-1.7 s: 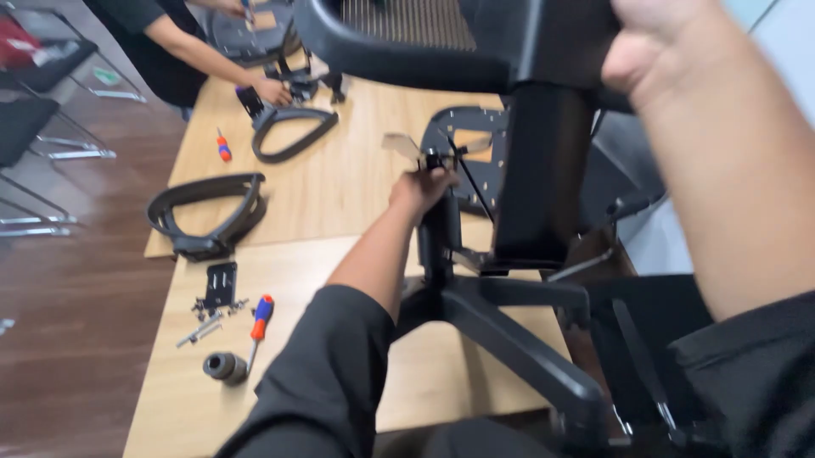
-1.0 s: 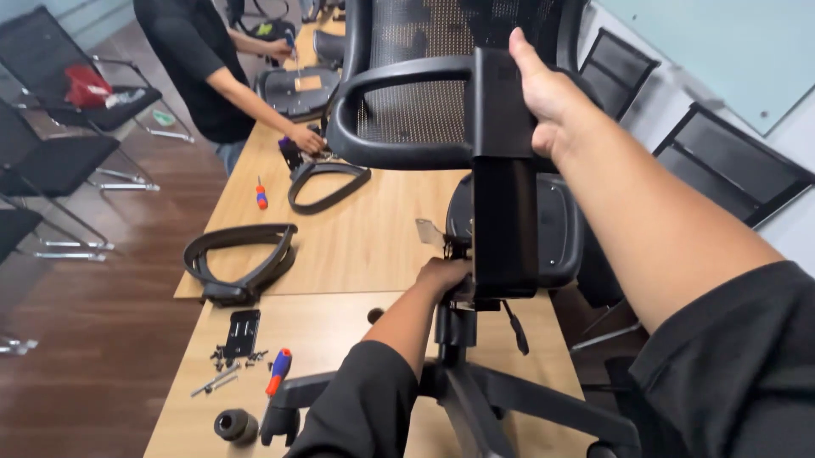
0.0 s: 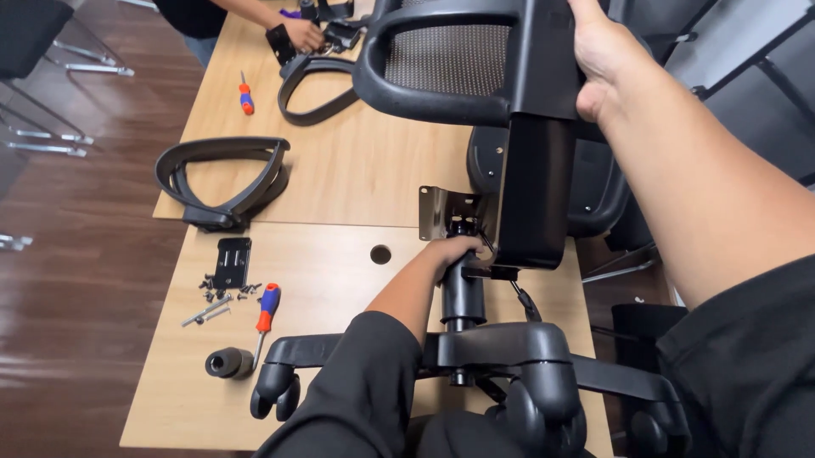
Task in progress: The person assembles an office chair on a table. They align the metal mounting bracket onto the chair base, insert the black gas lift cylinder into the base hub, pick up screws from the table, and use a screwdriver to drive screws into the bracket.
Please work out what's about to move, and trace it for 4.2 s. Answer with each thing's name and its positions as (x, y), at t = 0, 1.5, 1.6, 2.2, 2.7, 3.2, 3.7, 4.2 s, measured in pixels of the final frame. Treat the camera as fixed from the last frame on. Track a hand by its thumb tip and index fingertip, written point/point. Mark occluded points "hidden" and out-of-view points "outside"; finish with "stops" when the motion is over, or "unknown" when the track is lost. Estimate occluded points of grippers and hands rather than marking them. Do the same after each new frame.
black office chair frame with mesh backrest and wheeled base: (471, 238) (441, 264) (446, 267) (442, 275) (437, 277) (447, 279) stops
left hand: (481, 250)/(475, 258) (432, 271)/(431, 244) (455, 270)/(463, 221) (469, 194)/(468, 181) (452, 198)/(452, 192) (451, 194)/(453, 194) (446, 198)/(448, 200) (441, 197)/(444, 197)
right hand: outside/(519, 25) (476, 75)/(465, 105) (464, 77)/(454, 105) (451, 88)/(441, 111) (464, 127)/(475, 138) (454, 307)/(456, 267) (443, 312)/(464, 278) (519, 256)/(539, 237)

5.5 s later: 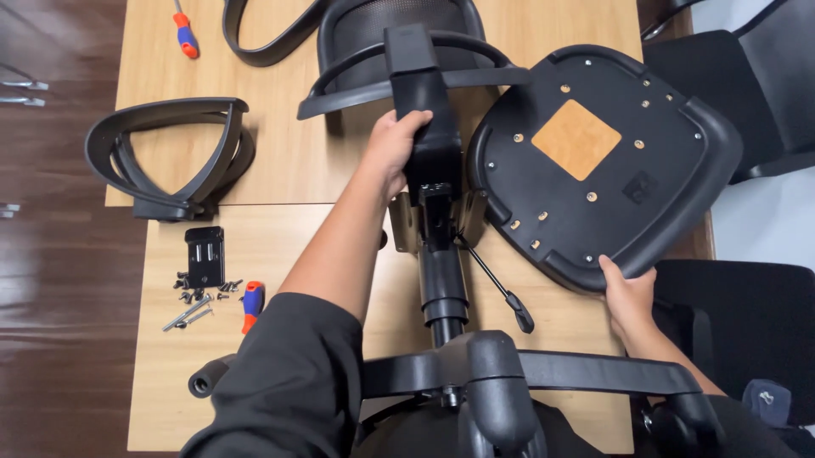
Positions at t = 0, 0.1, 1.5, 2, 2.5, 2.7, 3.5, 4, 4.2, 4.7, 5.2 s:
black office chair frame with mesh backrest and wheeled base: (437, 223) (439, 221) (435, 211) (433, 197) (440, 204) (446, 206) (429, 198) stops
black chair seat with tan square patch: (596, 163) (593, 161) (591, 138) stops
silver metal pin: (197, 317) (197, 317) (197, 317) (197, 317) (197, 317) (197, 317) (197, 317) (208, 295) (207, 293) (197, 260) (254, 223)
small silver cotter clip: hidden hidden hidden hidden hidden hidden hidden hidden hidden (204, 242) (376, 220)
left hand: (428, 113)/(432, 114) (429, 112)/(433, 113) (443, 202)/(433, 191) (431, 216)/(423, 184) (422, 216)/(400, 179) (374, 207)/(352, 168) (180, 323)/(182, 316) (205, 297)/(210, 288) (208, 295)/(206, 288) (206, 255)/(200, 256) (257, 221)/(247, 226)
right hand: (603, 256)/(631, 255) (599, 257)/(617, 253) (430, 229)/(439, 186) (431, 224)/(445, 182) (437, 237)/(448, 182) (450, 219)/(469, 168) (199, 301)/(183, 252) (243, 322)/(252, 299) (252, 301)/(265, 287) (209, 234)/(216, 229) (282, 190)/(273, 168)

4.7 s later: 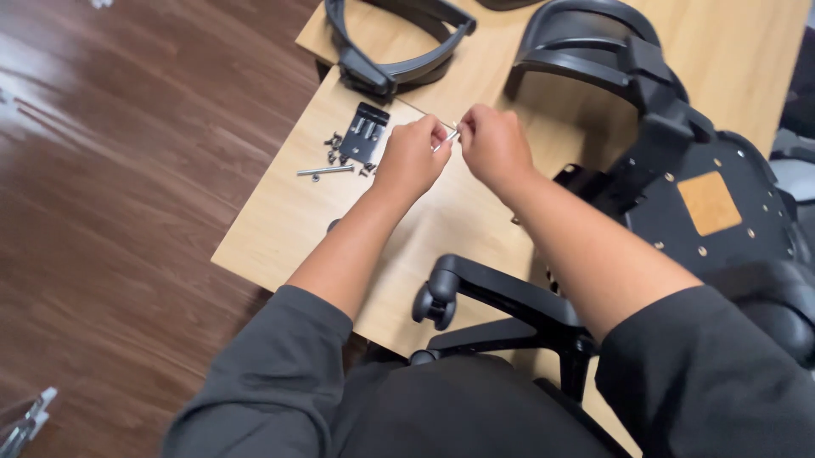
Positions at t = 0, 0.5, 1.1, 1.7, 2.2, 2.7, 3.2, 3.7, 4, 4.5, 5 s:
black office chair frame with mesh backrest and wheeled base: (611, 197) (611, 197) (611, 197) (611, 197) (611, 197) (632, 180) (630, 160) (635, 151) (627, 154) (619, 159) (611, 163)
silver metal pin: (444, 141) (638, 121) (577, 191) (552, 209) (552, 211) (548, 211) (548, 208) stops
small silver cotter clip: (457, 131) (580, 193) (701, 254) hidden hidden (602, 246) stops
left hand: (451, 142)/(442, 140) (644, 128)/(631, 127) (579, 194)/(576, 189) (550, 207)/(548, 207) (549, 207)/(548, 207) (544, 206)/(545, 206) (546, 204)/(547, 204) (539, 201)/(542, 202) stops
right hand: (460, 128)/(463, 128) (680, 116)/(692, 97) (669, 268)/(662, 273) (588, 278)/(585, 284) (587, 274)/(581, 279) (693, 106)/(640, 109) (646, 107)/(620, 86) (656, 109)/(640, 95) (651, 114)/(645, 101) (644, 115)/(633, 103) (648, 119)/(637, 108)

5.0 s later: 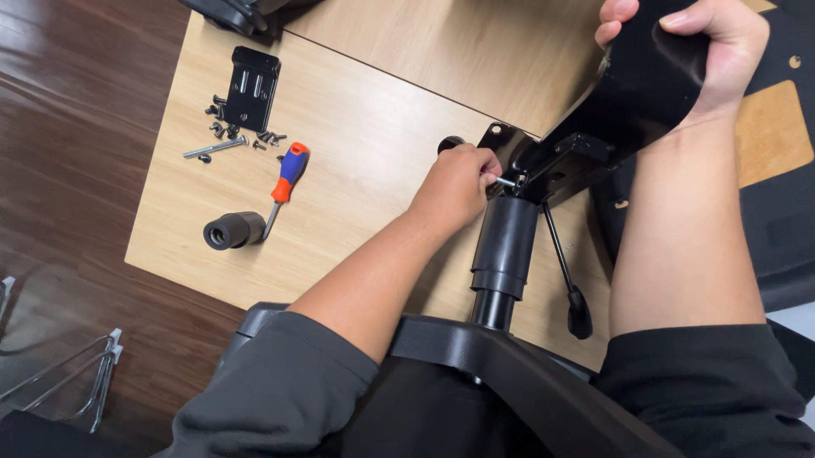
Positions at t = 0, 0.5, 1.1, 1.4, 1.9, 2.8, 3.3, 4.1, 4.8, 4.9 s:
black office chair frame with mesh backrest and wheeled base: (540, 172) (536, 170) (564, 161) (574, 155) (569, 147) (574, 146) (574, 150) (571, 162) (576, 181) (578, 182)
left hand: (491, 175)/(492, 177) (499, 174)/(499, 175) (502, 180)/(499, 177) (499, 175)/(498, 175) (494, 167)/(487, 183) (488, 175)/(490, 179) (494, 175)/(492, 183) (497, 177)/(493, 185) (507, 179)/(497, 186) (508, 179)/(497, 184)
right hand: (681, 22)/outside (677, 25)/(669, 1) (660, 23)/(626, 11) (652, 10)/(608, 3) (632, 3)/outside outside (636, 6)/outside (645, 10)/outside (665, 2)/(634, 3) (680, 5)/(639, 12)

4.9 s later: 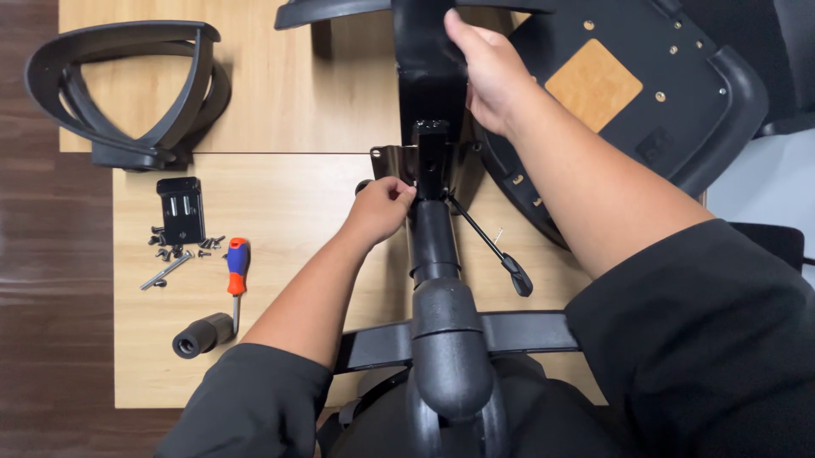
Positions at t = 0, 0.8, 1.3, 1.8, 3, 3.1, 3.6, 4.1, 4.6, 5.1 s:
small silver cotter clip: (498, 237) hidden hidden hidden hidden hidden (483, 220) (458, 183) (456, 186) (450, 182)
right hand: (445, 24)/(425, 38) (506, 228)/(511, 234) (501, 225)/(503, 220) (500, 228)/(500, 225) (495, 218)/(498, 216) (494, 216)/(498, 216) (488, 223)/(493, 221) (462, 190)/(462, 179) (461, 174)/(460, 175) (459, 176)/(458, 178)

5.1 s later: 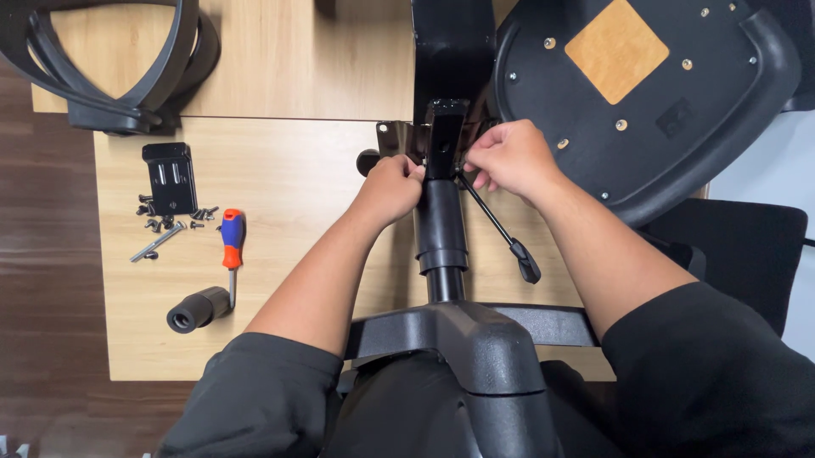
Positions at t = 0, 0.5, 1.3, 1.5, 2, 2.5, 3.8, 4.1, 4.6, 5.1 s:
right hand: (473, 156)/(472, 158) (469, 150)/(471, 152) (466, 155)/(471, 159) (466, 153)/(473, 152) (472, 152)/(470, 153) (473, 154)/(468, 156) (479, 152)/(473, 154) (480, 149)/(474, 152) (481, 146)/(471, 152) (480, 144)/(482, 132)

